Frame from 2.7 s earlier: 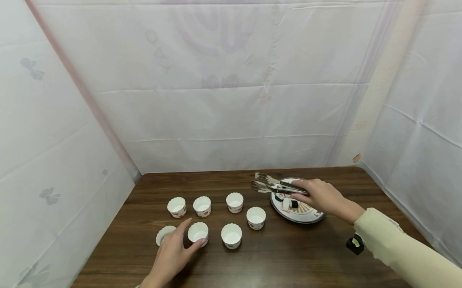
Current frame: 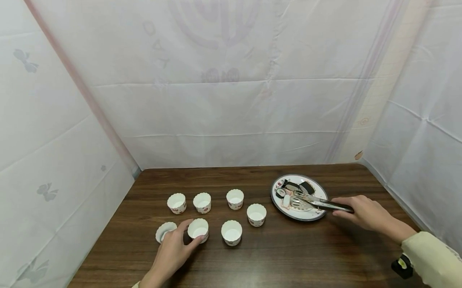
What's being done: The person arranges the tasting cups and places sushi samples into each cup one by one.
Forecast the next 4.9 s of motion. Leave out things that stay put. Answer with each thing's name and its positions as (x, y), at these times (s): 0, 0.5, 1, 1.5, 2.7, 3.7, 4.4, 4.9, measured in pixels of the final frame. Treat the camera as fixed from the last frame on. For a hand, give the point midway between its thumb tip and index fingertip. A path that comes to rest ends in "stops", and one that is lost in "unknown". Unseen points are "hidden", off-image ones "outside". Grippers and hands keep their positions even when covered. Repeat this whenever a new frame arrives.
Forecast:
white nigiri with black seaweed band: (296, 201) (296, 201) (297, 201) (299, 197) (299, 192) (302, 191) stops

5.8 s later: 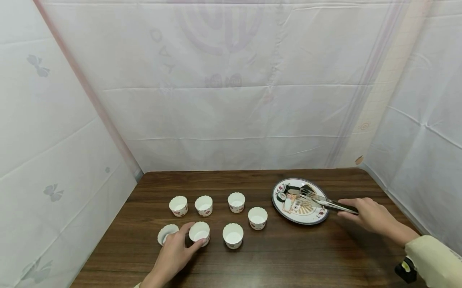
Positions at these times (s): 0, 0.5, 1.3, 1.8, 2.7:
metal tongs: (329, 203) (327, 198) (310, 193) (292, 195) (262, 203)
white nigiri with black seaweed band: (305, 194) (302, 189) (284, 189) (267, 192) (238, 202)
right hand: (333, 209) (332, 204) (315, 197) (298, 199) (270, 205)

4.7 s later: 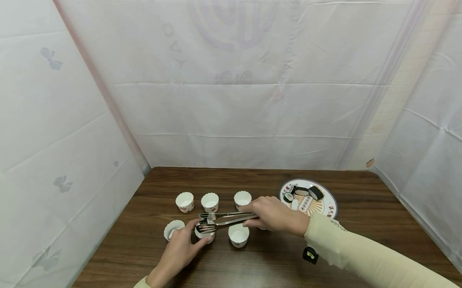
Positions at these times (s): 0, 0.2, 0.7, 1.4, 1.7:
metal tongs: (227, 220) (227, 220) (227, 218) (235, 214) (246, 211)
right hand: (234, 219) (237, 223) (235, 220) (243, 215) (252, 210)

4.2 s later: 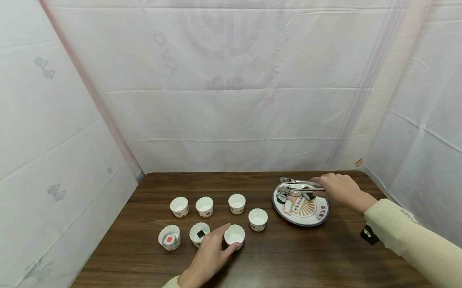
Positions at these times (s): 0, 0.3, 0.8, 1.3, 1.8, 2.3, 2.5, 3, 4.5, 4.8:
metal tongs: (302, 186) (302, 187) (300, 188) (300, 189) (299, 189) (302, 188) (303, 188) (297, 191) (266, 221) (263, 225)
small sushi roll with pale filling: (287, 190) (287, 190) (287, 190) (287, 189) (286, 189) (285, 187) (284, 186) (277, 188) (240, 219) (236, 225)
right hand: (307, 189) (309, 190) (309, 193) (308, 193) (307, 193) (307, 192) (308, 193) (304, 196) (272, 224) (269, 228)

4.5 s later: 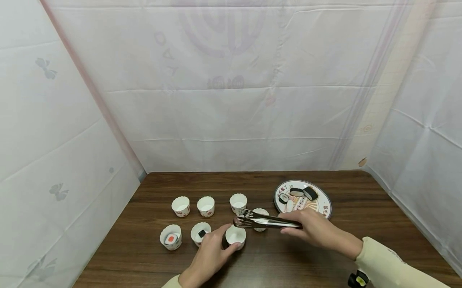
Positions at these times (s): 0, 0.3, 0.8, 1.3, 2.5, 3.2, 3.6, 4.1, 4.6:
metal tongs: (267, 222) (264, 226) (263, 228) (263, 227) (266, 226) (277, 217) (290, 208) (303, 207) (307, 212)
small sushi roll with pale filling: (241, 219) (237, 225) (236, 228) (235, 240) stops
left hand: (230, 236) (231, 235) (231, 235) (230, 236) (230, 235) (226, 225) (213, 213) (193, 202) (179, 198)
right hand: (273, 225) (270, 228) (270, 230) (269, 231) (272, 229) (283, 221) (294, 213) (309, 215) (315, 221)

